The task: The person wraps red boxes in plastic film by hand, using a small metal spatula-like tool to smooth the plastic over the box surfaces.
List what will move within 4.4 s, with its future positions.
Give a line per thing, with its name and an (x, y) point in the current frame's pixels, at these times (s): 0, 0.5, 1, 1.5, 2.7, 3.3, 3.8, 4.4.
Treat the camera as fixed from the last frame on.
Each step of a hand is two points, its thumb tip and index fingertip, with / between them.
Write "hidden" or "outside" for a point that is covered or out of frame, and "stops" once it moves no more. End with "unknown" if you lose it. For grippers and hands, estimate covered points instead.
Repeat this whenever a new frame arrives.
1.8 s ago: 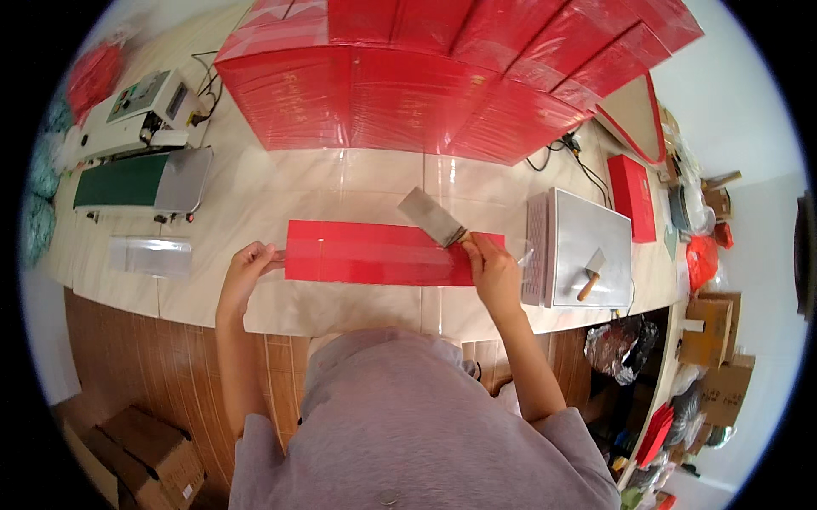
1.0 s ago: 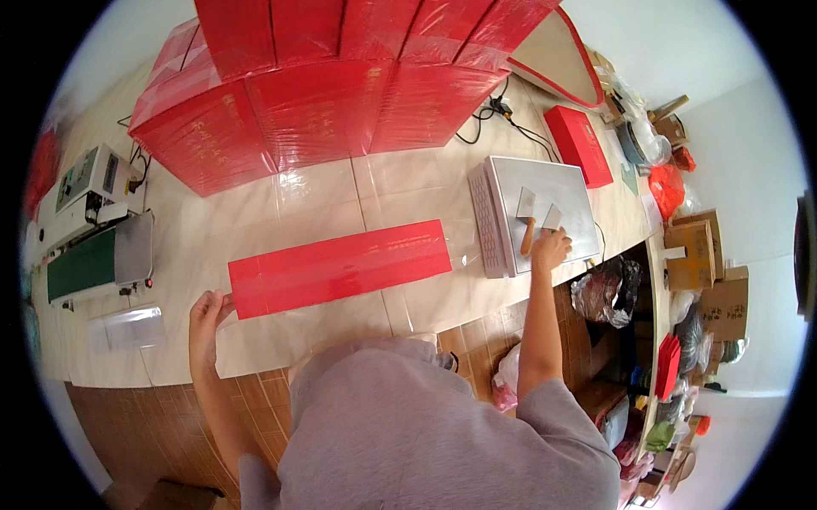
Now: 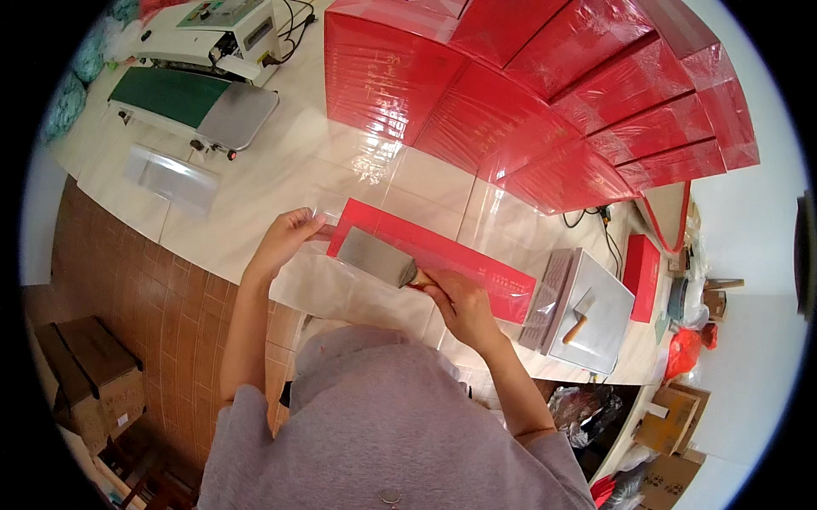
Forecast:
metal spatula with wooden handle: (396, 265) (381, 242) (390, 220) (393, 215) (465, 278) (523, 313) (545, 329) (426, 286)
right hand: (426, 287)/(426, 268) (420, 264)/(416, 249) (422, 237)/(419, 228) (423, 233)/(422, 219) (459, 312)/(478, 293) (512, 342)/(524, 334) (536, 351)/(545, 346) (439, 325)/(448, 305)

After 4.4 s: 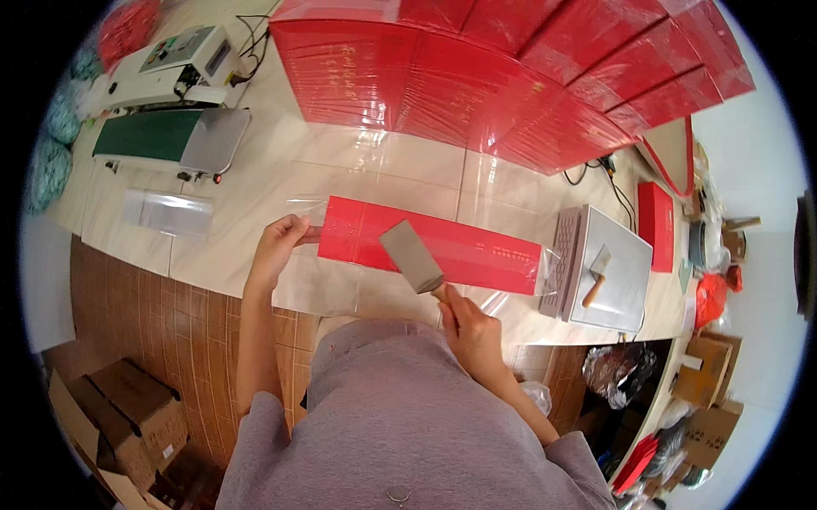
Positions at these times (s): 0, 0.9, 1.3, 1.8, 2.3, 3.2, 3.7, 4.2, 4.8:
metal spatula with wooden handle: (423, 270) (391, 261) (522, 252) (618, 298) (607, 294) stops
left hand: (305, 217)/(308, 233) (306, 216)/(311, 232) (311, 219)/(310, 200) (341, 231)/(351, 212) (419, 334)/(441, 312) (593, 498)/(606, 485) (575, 488)/(591, 473) (627, 505)/(640, 492) (551, 465)/(572, 445)
right hand: (445, 307)/(451, 285) (418, 291)/(421, 271) (527, 276)/(530, 264) (614, 304)/(607, 306) (588, 285)/(598, 276) (544, 238)/(556, 225) stops

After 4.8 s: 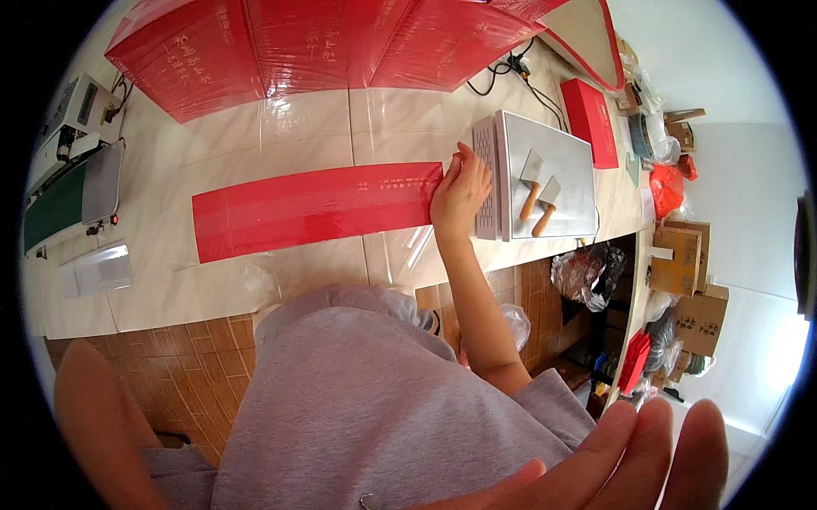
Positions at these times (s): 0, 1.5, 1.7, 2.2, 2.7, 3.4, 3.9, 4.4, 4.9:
left hand: (477, 478)/(504, 446) (451, 485)/(486, 446) (457, 487)/(496, 444) (444, 500)/(482, 458) outside/(444, 472) outside outside unknown
right hand: (455, 159)/(459, 144) (454, 163)/(457, 146) (462, 160)/(463, 145) (457, 161)/(459, 144) (459, 161)/(460, 144) (455, 160)/(457, 144) (460, 163)/(461, 146) (462, 163)/(467, 148) (454, 182)/(437, 194)

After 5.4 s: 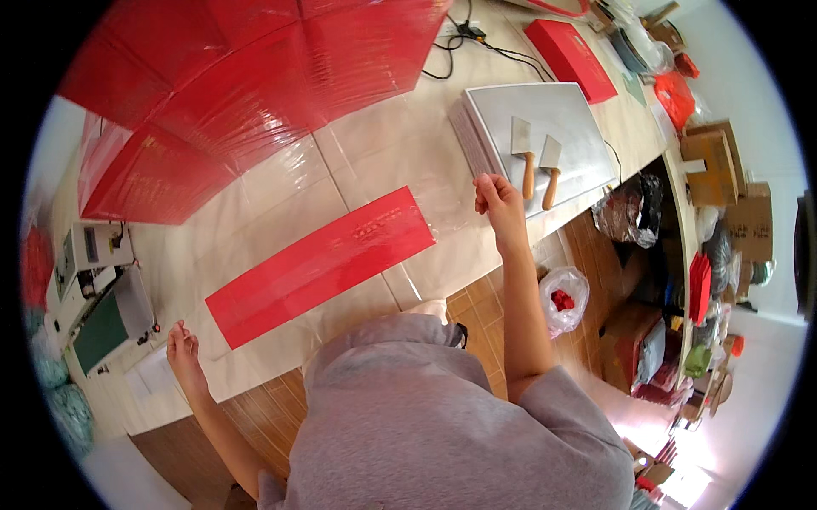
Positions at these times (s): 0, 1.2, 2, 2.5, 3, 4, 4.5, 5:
red box in clear plastic film: (322, 265) (324, 262) (303, 268) (271, 277) (295, 267) (343, 271) (306, 272) (307, 274)
metal spatula with wooden handle: (551, 170) (551, 170) (551, 170) (551, 170) (551, 170) (507, 169) (472, 250) (443, 264)
left hand: (177, 326)/(184, 319) (220, 318)/(231, 326) (275, 336)/(283, 324) (224, 337)/(223, 306) (184, 356)/(175, 322) (370, 254)/(351, 281) (352, 262)/(332, 282) (403, 335)/(390, 307)
right hand: (479, 176)/(469, 182) (470, 186)/(466, 192) (324, 297)/(277, 245) (356, 317)/(313, 241) (402, 271)/(402, 208) (542, 195)/(540, 187) (523, 257)/(521, 241) (496, 274)/(496, 255)

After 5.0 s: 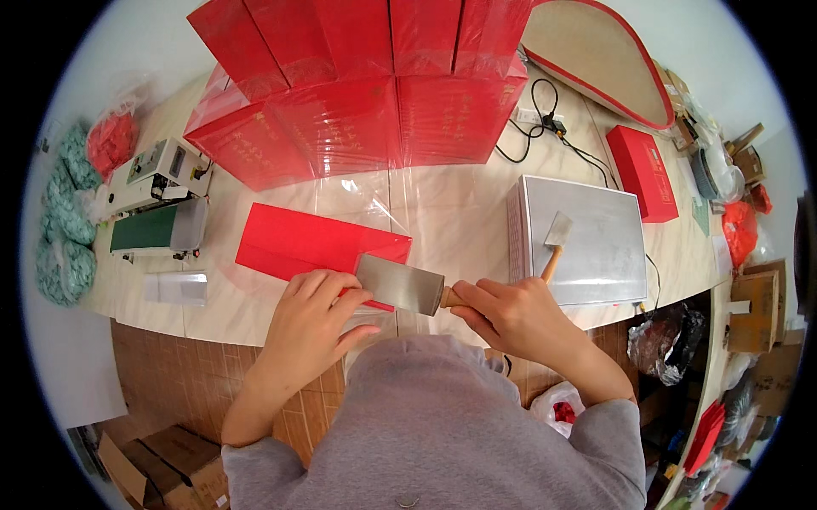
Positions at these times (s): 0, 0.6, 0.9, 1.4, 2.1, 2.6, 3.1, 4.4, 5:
red box in clear plastic film: (323, 252) (254, 269) (200, 295) (217, 273) (248, 252) (231, 227) (262, 208) (246, 210) (272, 190)
metal spatula with wooden handle: (421, 289) (412, 294) (489, 304) (473, 303) (418, 308) (452, 321) (444, 279) (424, 253) (408, 225)
left hand: (366, 327)/(365, 299) (335, 290)/(331, 284) (342, 254)/(333, 247) (344, 278)/(335, 269) (352, 235)/(343, 232) (354, 260)/(344, 251) (350, 258)/(344, 252) (350, 229)/(347, 216) (340, 226)/(328, 195)
right hand: (459, 312)/(464, 297) (456, 315)/(458, 296) (523, 327)/(523, 305) (511, 324)/(509, 303) (464, 330)/(460, 307) (495, 336)/(489, 311) (487, 301)/(483, 276) (469, 268)/(467, 246) (455, 236)/(453, 221)

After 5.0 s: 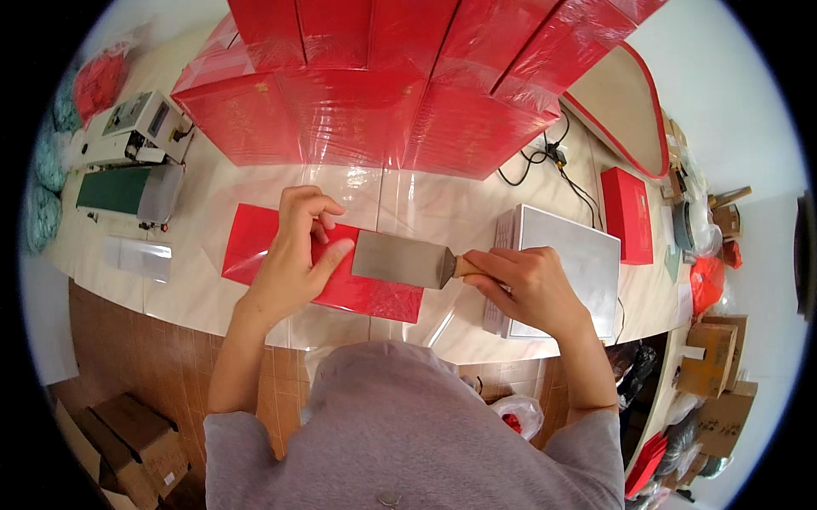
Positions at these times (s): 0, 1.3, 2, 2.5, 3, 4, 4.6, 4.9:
red box in clear plastic film: (327, 263) (321, 256) (301, 290) (322, 303) (327, 293) (324, 283) stops
metal spatula with wooden handle: (540, 281) (540, 281) (540, 281) (542, 280) (538, 275) (429, 357) (424, 342) (483, 366)
metal spatula with wooden handle: (425, 263) (567, 303) (572, 314) stops
left hand: (345, 246)/(339, 212) (214, 214)/(247, 196) (291, 351)/(284, 334) (341, 370)/(345, 364) (406, 353)/(372, 346) (350, 301)/(350, 288) (346, 306)/(352, 306) (342, 316)/(346, 312)
right hand: (470, 280)/(471, 264) (555, 303)/(571, 302) (350, 241)/(345, 226) (534, 285)/(547, 285) (533, 287)/(539, 287) (456, 370)/(462, 358) (451, 351)/(456, 337) (503, 370)/(507, 358)

